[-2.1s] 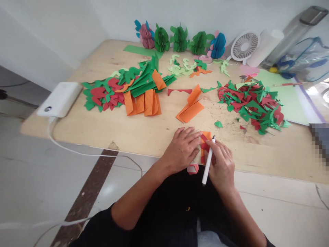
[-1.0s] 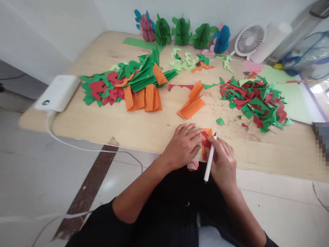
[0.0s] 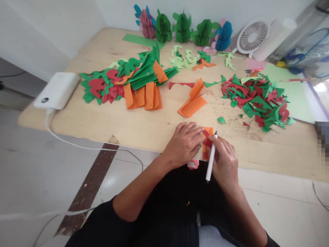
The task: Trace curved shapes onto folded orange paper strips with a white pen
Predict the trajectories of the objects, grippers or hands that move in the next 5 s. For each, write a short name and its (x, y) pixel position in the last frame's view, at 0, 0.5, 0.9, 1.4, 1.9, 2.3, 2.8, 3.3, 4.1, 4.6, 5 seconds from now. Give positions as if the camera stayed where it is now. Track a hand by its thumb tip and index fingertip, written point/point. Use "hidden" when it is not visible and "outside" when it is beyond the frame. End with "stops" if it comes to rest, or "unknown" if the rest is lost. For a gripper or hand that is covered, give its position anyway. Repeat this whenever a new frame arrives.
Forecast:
white pen: (212, 157) (210, 157) (211, 157) (211, 157) (212, 157) (212, 157) (212, 157) (212, 157) (211, 157) (216, 159) (248, 173)
left hand: (200, 144)/(204, 142) (201, 145)/(204, 139) (200, 148)/(205, 141) (202, 150)/(204, 143) (201, 150)/(205, 141) (200, 149)/(204, 142) (200, 148)/(204, 140) (201, 149)/(205, 141) (203, 151)/(205, 142) stops
right hand: (214, 148)/(207, 138) (214, 148)/(206, 138) (215, 148)/(206, 138) (214, 149)/(206, 139) (214, 149)/(206, 138) (214, 148)/(207, 138) (214, 148)/(207, 138) (213, 148)/(207, 139) (213, 148)/(206, 138) (213, 148)/(209, 138) (224, 158)/(219, 150)

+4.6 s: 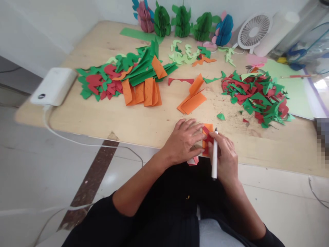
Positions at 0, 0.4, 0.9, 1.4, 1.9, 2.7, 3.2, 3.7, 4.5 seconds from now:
white pen: (215, 154) (247, 168) (239, 170) (235, 171) (235, 170) (240, 170) (242, 168) (246, 169) (235, 172)
right hand: (212, 144)/(208, 134) (223, 153)/(218, 146) (211, 156)/(211, 159) (209, 156)/(209, 160) (209, 156)/(209, 160) (213, 155)/(213, 160) (216, 154)/(215, 157) (217, 154)/(217, 157) (209, 155)/(209, 161)

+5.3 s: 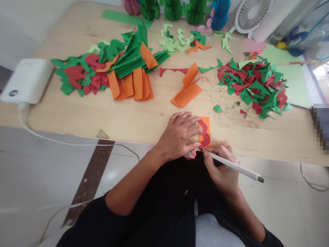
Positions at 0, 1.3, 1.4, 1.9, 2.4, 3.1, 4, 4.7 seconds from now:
white pen: (233, 165) (241, 163) (240, 163) (241, 164) (239, 164) (241, 163) (242, 162) (241, 161)
right hand: (206, 150)/(207, 156) (213, 148)/(212, 153) (212, 149)/(212, 153) (213, 149)/(213, 153) (213, 149)/(212, 153) (215, 147)/(214, 152) (216, 145)/(215, 149) (217, 144)/(215, 148)

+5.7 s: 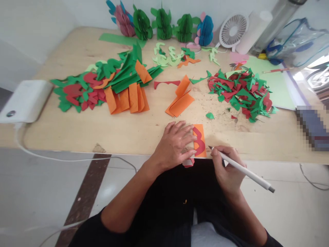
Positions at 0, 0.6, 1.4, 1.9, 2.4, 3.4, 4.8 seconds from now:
white pen: (242, 169) (223, 172) (222, 174) (222, 175) (222, 175) (231, 145) (218, 133)
right hand: (215, 150)/(214, 152) (208, 152)/(204, 147) (207, 153)/(204, 149) (207, 153)/(204, 148) (208, 153)/(204, 148) (205, 135)/(203, 133) (196, 127)/(196, 128)

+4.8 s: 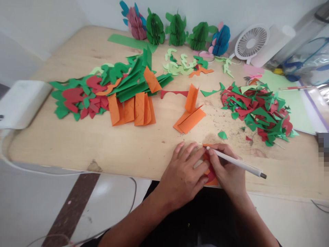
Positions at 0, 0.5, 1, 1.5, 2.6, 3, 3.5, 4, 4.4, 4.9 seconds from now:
white pen: (236, 162) (237, 165) (237, 165) (237, 166) (240, 169) (236, 165) (234, 165) (237, 170) (239, 174) (242, 179)
right hand: (210, 150)/(209, 150) (211, 152)/(211, 152) (212, 152)/(211, 153) (212, 152)/(211, 154) (214, 155)/(213, 155) (211, 153)/(211, 153) (211, 152)/(210, 153) (213, 156)/(213, 157) (216, 158)/(215, 159) (218, 161)/(217, 162)

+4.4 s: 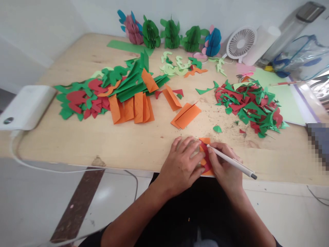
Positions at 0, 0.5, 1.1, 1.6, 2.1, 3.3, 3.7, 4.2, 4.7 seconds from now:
white pen: (231, 161) (234, 165) (237, 169) (239, 169) (238, 167) (242, 170) stops
right hand: (210, 148)/(210, 150) (212, 151)/(212, 153) (216, 155)/(215, 157) (216, 156)/(215, 155) (216, 155)/(214, 155) (217, 157)/(215, 159) stops

